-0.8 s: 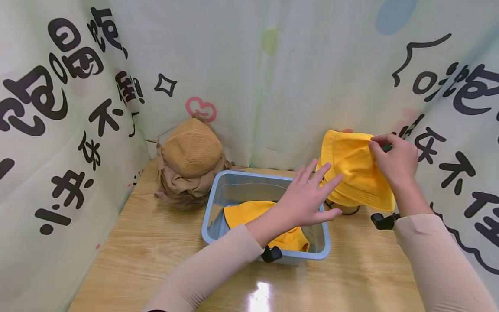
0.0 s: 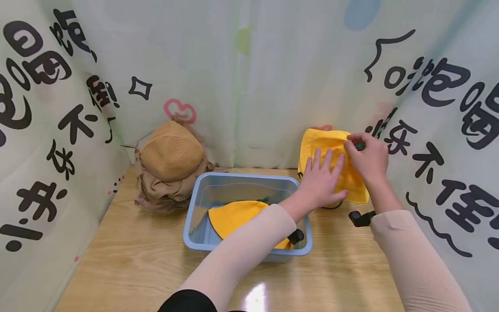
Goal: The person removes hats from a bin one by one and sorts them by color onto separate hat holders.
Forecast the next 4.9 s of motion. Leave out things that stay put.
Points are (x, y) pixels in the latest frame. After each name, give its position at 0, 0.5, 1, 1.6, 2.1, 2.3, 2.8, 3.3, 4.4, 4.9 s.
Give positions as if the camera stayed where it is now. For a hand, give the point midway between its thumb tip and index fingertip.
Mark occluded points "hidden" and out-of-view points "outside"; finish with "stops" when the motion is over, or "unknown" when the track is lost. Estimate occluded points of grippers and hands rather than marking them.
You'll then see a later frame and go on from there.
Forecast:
yellow bucket hat with green sprout: (334, 163) (331, 162) (329, 163) (328, 164) (326, 166) (326, 167) (324, 171) stops
right hand: (352, 139) (348, 141) (349, 137) (346, 143) (343, 145) (343, 146) (336, 141) (311, 151) (265, 189) (256, 197)

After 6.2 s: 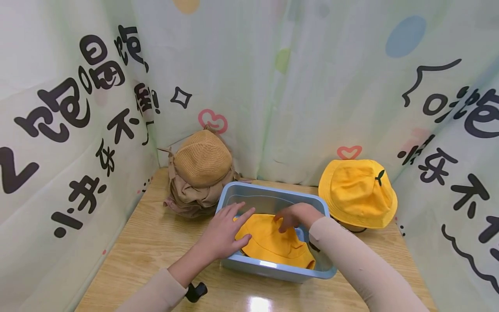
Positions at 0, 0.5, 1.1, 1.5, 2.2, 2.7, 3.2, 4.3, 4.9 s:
yellow bucket hat with green sprout: (273, 241) (276, 239) (287, 235) (288, 227) (303, 210) (313, 203) (310, 192) (318, 178) (317, 179)
left hand: (259, 220) (259, 221) (265, 216) (263, 217) (286, 202) (296, 193) (303, 178) (310, 159) (311, 158)
right hand: (284, 225) (286, 221) (285, 207) (290, 197) (304, 179) (310, 174) (305, 172) (318, 162) (317, 163)

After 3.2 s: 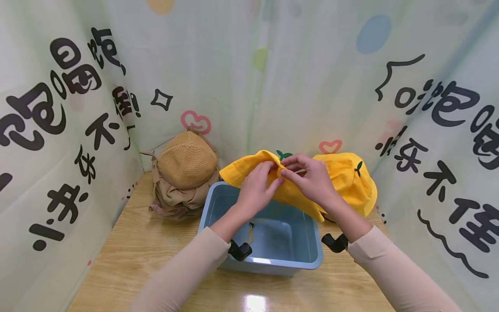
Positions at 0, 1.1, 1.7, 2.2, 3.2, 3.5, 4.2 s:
yellow bucket hat with green sprout: (277, 180) (289, 168) (290, 170) (301, 166) (339, 161) (344, 166) (352, 176)
left hand: (286, 174) (292, 155) (293, 154) (293, 151) (317, 154) (324, 157) (334, 168)
right hand: (288, 168) (300, 158) (299, 158) (324, 152) (370, 133) (376, 139) (382, 148)

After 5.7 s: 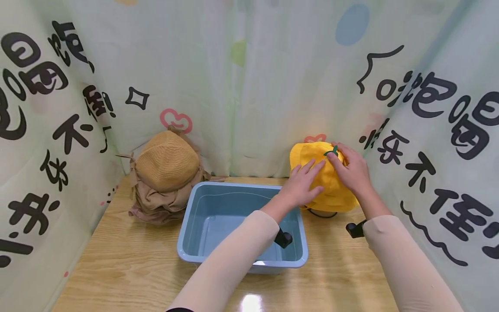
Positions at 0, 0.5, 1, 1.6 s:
left hand: (329, 174) (330, 181) (332, 185) (331, 187)

